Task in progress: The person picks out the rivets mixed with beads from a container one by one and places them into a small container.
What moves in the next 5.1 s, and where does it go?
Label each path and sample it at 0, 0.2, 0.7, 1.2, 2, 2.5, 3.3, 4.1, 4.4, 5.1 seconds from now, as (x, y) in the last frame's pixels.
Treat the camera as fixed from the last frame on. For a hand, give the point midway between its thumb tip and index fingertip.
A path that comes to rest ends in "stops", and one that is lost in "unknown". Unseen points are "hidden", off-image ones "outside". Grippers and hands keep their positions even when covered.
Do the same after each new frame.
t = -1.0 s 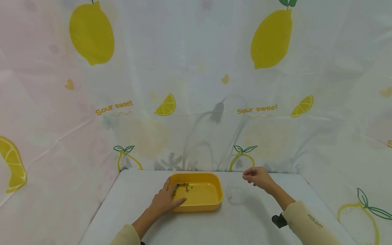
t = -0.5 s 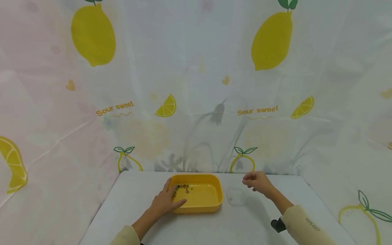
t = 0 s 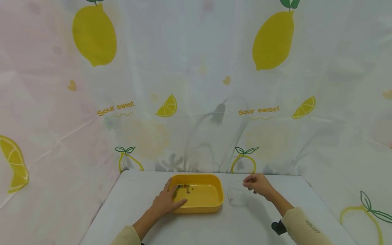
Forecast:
small metal rivet: (244, 184) (243, 184) (242, 185) (240, 188) (238, 189) (238, 189) (237, 189) (233, 193) stops
right hand: (241, 183) (240, 184) (239, 185) (238, 188) (236, 188) (236, 190) (235, 189) (249, 174) (251, 176) (250, 179)

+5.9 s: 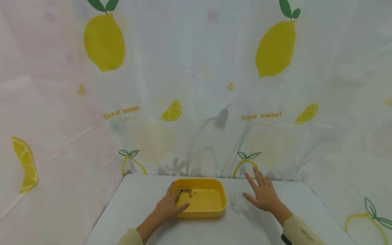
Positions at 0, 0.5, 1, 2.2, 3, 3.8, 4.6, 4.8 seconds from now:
right hand: (242, 185) (238, 187) (236, 187) (216, 188) (206, 189) (195, 188) (190, 187) (190, 186)

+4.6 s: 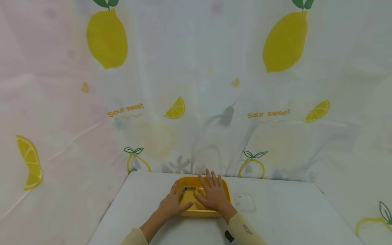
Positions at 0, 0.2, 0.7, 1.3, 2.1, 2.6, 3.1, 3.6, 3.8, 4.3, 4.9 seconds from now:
small metal rivet: (199, 192) (199, 192) (199, 192) (199, 192) (198, 192) (199, 194) (199, 194) (200, 195) (200, 195) (200, 195) (200, 184)
right hand: (194, 186) (194, 185) (193, 185) (193, 189) (193, 195) (195, 196) (195, 196) (195, 196) (196, 196) (196, 197) (195, 185)

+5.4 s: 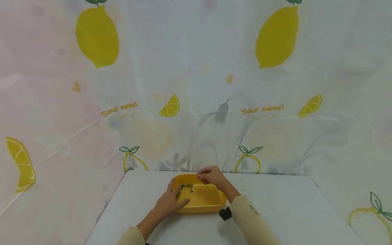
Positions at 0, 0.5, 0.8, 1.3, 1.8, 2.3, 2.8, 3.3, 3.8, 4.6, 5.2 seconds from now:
small metal rivet: (198, 174) (209, 171) (221, 168) (242, 172) (250, 179) (252, 183) (251, 182) (251, 183) (250, 183) (246, 186) (246, 186)
right hand: (194, 176) (205, 171) (217, 169) (240, 171) (248, 178) (251, 181) (248, 183) (248, 183) (248, 183) (244, 187) (244, 187)

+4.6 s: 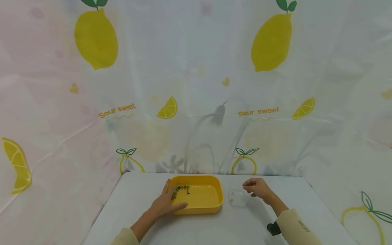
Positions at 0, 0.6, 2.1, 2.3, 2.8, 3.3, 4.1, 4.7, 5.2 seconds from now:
right hand: (240, 187) (240, 188) (240, 186) (242, 181) (254, 176) (257, 179) (254, 180) (246, 181) (237, 179)

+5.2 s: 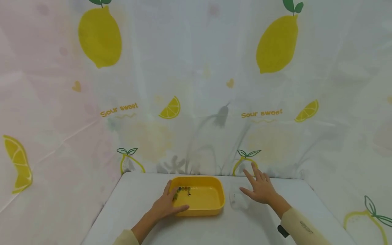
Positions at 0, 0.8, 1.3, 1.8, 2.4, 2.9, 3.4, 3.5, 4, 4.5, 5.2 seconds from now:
right hand: (239, 180) (226, 182) (221, 185) (216, 187) (204, 189) (193, 189) (185, 186) (184, 187) (182, 188) (182, 189) (181, 192)

